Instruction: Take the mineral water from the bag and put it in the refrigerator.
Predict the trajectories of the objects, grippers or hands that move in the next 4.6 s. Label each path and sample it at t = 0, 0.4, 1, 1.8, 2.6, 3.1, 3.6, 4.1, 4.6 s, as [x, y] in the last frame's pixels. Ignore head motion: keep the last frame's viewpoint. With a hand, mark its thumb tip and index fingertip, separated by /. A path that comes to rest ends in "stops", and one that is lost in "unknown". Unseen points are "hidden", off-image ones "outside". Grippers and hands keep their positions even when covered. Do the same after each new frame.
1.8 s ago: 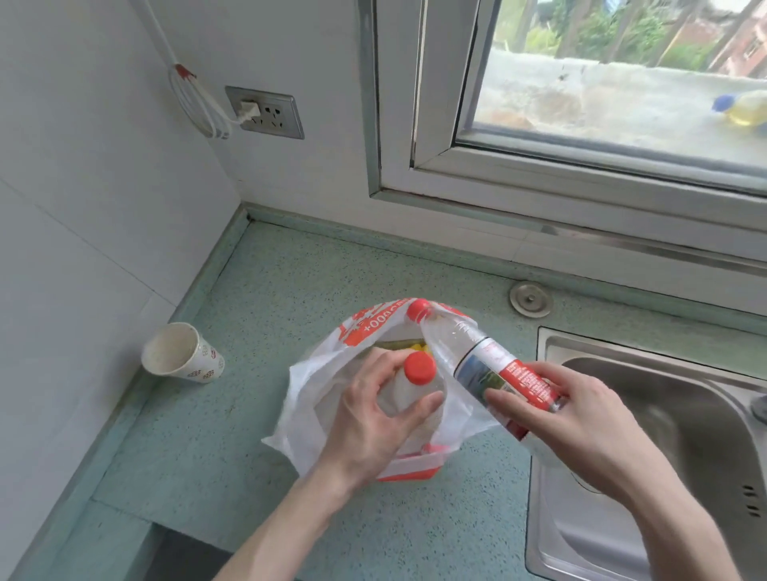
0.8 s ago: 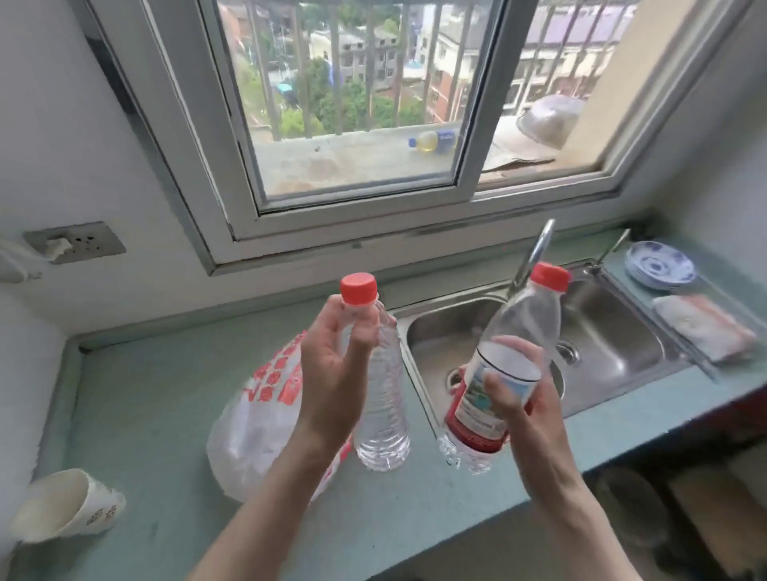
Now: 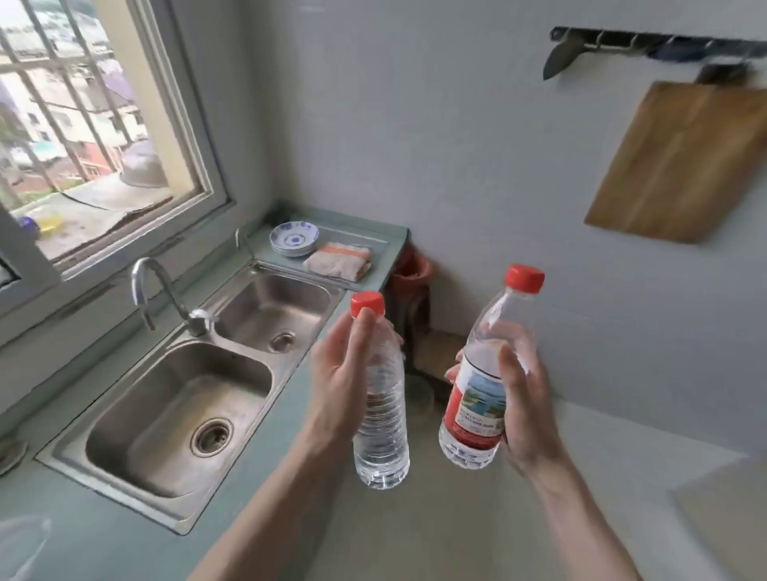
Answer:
clear unlabeled water bottle with red cap: [376, 395] [651, 361] outside outside outside outside outside outside outside
water bottle with red picture label: [489, 371] [749, 367] outside outside outside outside hidden hidden outside
left hand: [367, 311]/[387, 338] [652, 274]/[646, 312] outside outside outside outside outside unknown
right hand: [498, 338]/[484, 327] outside/[742, 318] outside outside outside unknown

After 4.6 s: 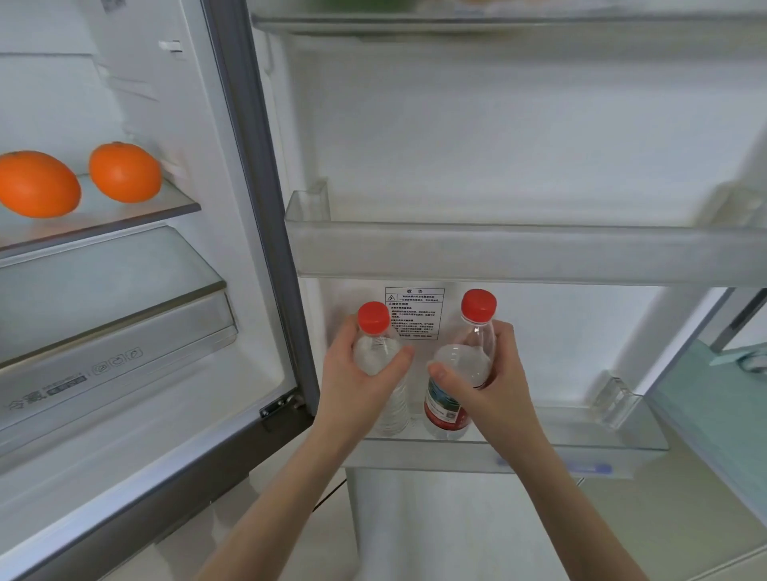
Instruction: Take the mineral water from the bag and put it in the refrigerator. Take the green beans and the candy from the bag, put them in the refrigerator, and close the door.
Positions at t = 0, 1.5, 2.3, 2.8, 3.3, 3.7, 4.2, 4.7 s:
water bottle with red picture label: [459, 369] [440, 372] [440, 372] hidden hidden hidden hidden hidden
left hand: [409, 349]/[392, 325] [369, 429]/[361, 378] outside unknown
right hand: [432, 369]/[461, 329] [462, 441]/[513, 385] unknown

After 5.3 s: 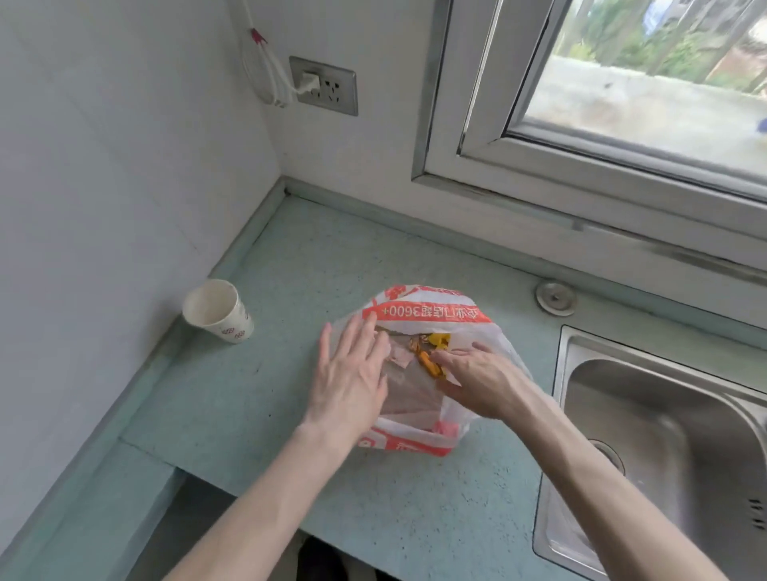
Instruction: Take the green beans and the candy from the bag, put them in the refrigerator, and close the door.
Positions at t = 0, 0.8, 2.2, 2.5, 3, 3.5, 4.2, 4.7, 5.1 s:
white plastic bag with red print: [419, 369] [424, 351] [420, 355] [417, 359] [418, 362] [422, 362] [417, 367] stops
long green bean pod: hidden hidden [416, 316] [416, 316] [416, 316] [416, 316] [416, 316] [453, 338] [444, 335]
bunch of gold-wrapped candies: [431, 353] [431, 353] [432, 345] [431, 351] [432, 360] [453, 342] [493, 346] [503, 358] [520, 353]
left hand: [384, 369]/[385, 324] [399, 349]/[408, 325] [394, 335]/[394, 313] [386, 355]/[391, 338] [385, 351]/[387, 334] [397, 366]/[397, 346] [423, 355]/[416, 344] [413, 355]/[433, 328] [410, 344]/[433, 319]
right hand: [434, 374]/[432, 358] [458, 313]/[463, 274] [422, 356]/[446, 337] [429, 369]/[444, 331] [433, 376]/[438, 343] [443, 359]/[440, 336] [470, 325]/[472, 315] [481, 327]/[476, 331] [498, 321]/[499, 327]

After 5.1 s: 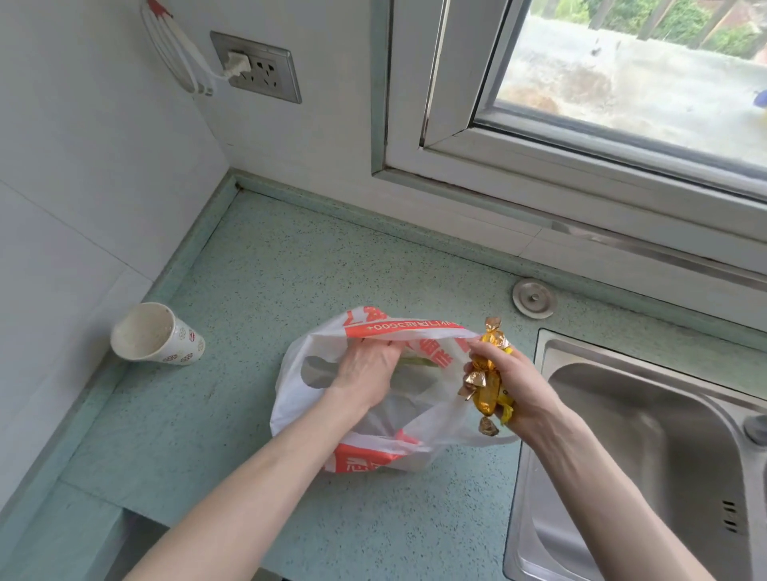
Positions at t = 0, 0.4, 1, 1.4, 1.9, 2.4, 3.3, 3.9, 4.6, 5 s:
long green bean pod: [405, 361] [408, 378] [411, 316] [404, 363] [542, 568] hidden hidden hidden hidden hidden
bunch of gold-wrapped candies: [488, 380] [486, 366] [495, 364] [513, 393] outside hidden hidden hidden hidden hidden
left hand: [374, 361]/[399, 331] [398, 382]/[395, 366] [414, 330]/[414, 311] [415, 321]/[409, 298] [571, 493]/[578, 463] outside unknown
right hand: [464, 343]/[466, 350] [461, 335]/[462, 337] [473, 325]/[475, 323] [496, 335]/[503, 342] outside/[709, 579] unknown

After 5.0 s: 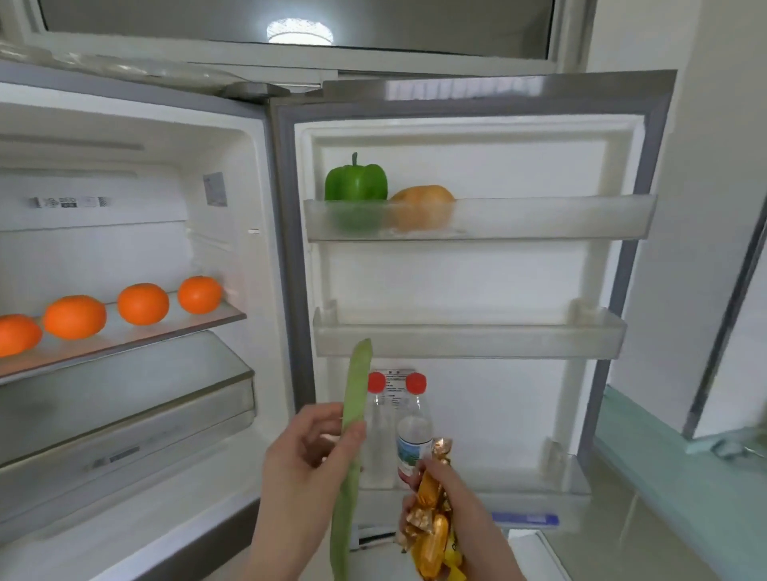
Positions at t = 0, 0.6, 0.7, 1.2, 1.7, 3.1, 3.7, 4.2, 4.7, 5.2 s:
long green bean pod: [350, 461] [416, 287] [431, 245] [598, 74] [535, 116] [459, 189] [447, 185] stops
bunch of gold-wrapped candies: [433, 521] [508, 357] [519, 352] hidden hidden [523, 335] [466, 339] [451, 292] [427, 282] [417, 301]
left hand: [362, 427]/[357, 415] [428, 284]/[426, 271] [449, 247]/[452, 230] [610, 75]/[593, 70] [542, 108]/[548, 6] [453, 154]/[456, 167] [414, 326]/[420, 320] [394, 294]/[397, 294] [426, 299]/[422, 276] [400, 313]/[393, 300]
right hand: [408, 461]/[404, 480] [495, 289]/[485, 303] [504, 280]/[497, 296] unknown

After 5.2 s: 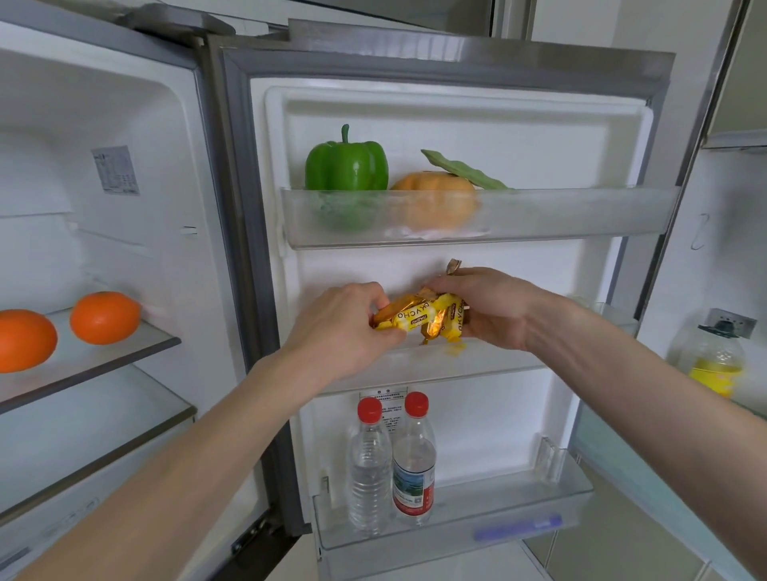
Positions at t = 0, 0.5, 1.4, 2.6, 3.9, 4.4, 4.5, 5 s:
bunch of gold-wrapped candies: [425, 314] [439, 338] [492, 348] [492, 348] [492, 348] hidden hidden hidden
upper refrigerator door: [443, 311] [443, 311] [478, 308] [633, 434] hidden hidden hidden hidden
left hand: [407, 330]/[393, 314] [389, 337]/[379, 332] [467, 339]/[460, 349] outside/[592, 464] unknown
right hand: [423, 286]/[421, 295] [442, 309]/[446, 308] [510, 293]/[498, 311] outside/[670, 468] unknown

